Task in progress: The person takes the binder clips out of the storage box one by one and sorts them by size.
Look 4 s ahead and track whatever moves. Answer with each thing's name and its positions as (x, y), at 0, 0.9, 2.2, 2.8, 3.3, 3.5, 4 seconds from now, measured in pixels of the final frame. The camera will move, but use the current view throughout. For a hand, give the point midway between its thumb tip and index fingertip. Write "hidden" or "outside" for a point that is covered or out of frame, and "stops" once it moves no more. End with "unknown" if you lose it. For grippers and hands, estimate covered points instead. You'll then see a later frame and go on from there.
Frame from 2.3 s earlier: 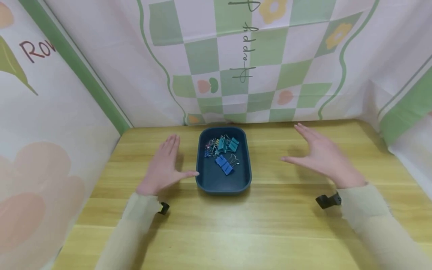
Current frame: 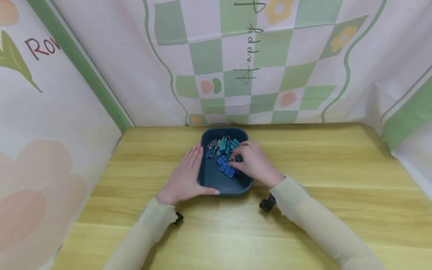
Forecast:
large blue binder clip: (229, 171) (230, 170) (273, 141) (270, 146) stops
right hand: (238, 163) (237, 163) (281, 128) (278, 134) (278, 123) (272, 119) (250, 124)

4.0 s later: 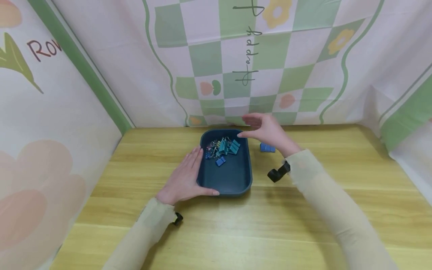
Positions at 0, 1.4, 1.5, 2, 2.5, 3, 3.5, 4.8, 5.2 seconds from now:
large teal binder clip: (234, 147) (234, 147) (234, 147) (231, 149) (230, 157) (232, 155) (236, 142) (305, 123) (302, 142)
right hand: (249, 125) (235, 138) (235, 139) (238, 144) (237, 151) (245, 152) (248, 136) (318, 112) (310, 130)

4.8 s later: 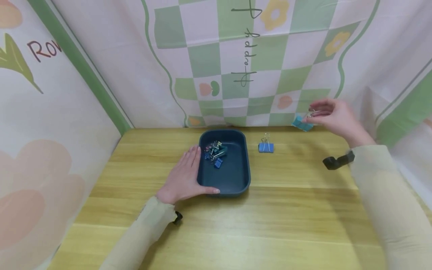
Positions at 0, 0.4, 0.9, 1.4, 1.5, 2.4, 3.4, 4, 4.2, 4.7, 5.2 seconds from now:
large teal binder clip: (302, 124) (300, 142) (295, 151) stops
right hand: (316, 113) (308, 131) (299, 139) (300, 138) (301, 140) (301, 128) (249, 137) (233, 149) (230, 149) (228, 151) (232, 150)

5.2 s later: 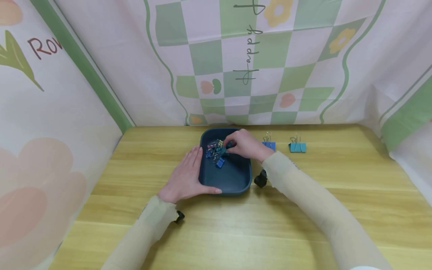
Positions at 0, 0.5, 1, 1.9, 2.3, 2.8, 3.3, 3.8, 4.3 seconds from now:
large teal binder clip: (223, 150) (226, 143) (239, 132) (283, 123) (306, 128) (322, 137) (324, 146) stops
right hand: (234, 149) (238, 141) (252, 131) (297, 121) (322, 125) (338, 134) (340, 143) (341, 145) (344, 128)

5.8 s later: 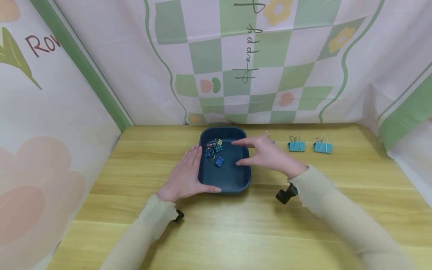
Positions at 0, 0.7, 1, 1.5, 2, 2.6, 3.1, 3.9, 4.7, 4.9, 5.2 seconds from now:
medium blue binder clip: (219, 161) (219, 161) (219, 161) (220, 164) (220, 167) (219, 166) (224, 156) (256, 140) (274, 148) (273, 153) (271, 161)
right hand: (243, 154) (228, 156) (227, 157) (227, 160) (230, 166) (230, 167) (236, 158) (268, 143) (287, 151) (286, 156) (284, 164)

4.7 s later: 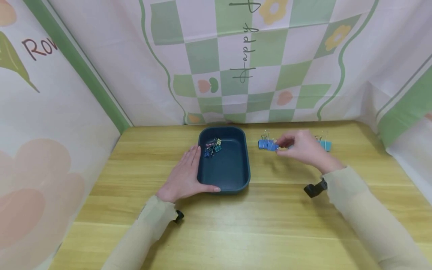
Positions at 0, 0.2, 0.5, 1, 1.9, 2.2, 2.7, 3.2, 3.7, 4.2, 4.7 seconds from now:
medium blue binder clip: (273, 147) (271, 152) (270, 160) (269, 163) (268, 163) (268, 163) (268, 163) hidden hidden hidden hidden
right hand: (285, 150) (285, 155) (283, 163) (281, 165) (280, 143) (265, 140) (235, 140) (221, 144) (220, 148) (221, 152) (222, 152)

